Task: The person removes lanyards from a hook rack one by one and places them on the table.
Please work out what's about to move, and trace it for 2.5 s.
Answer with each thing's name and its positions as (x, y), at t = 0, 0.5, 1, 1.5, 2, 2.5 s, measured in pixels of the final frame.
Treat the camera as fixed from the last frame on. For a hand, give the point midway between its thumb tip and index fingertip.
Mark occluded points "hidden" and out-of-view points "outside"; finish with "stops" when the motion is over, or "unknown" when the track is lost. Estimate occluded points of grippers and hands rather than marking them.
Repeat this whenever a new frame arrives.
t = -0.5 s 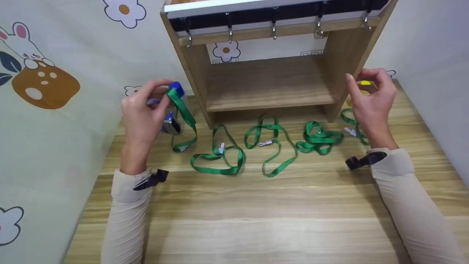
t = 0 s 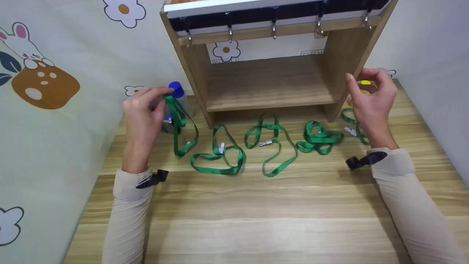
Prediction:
green lanyard with white clip: (181, 126) (185, 130) (187, 133) (189, 141) (185, 144) (191, 143)
left hand: (164, 94) (176, 102) (178, 107) (183, 126) (169, 141) (185, 138)

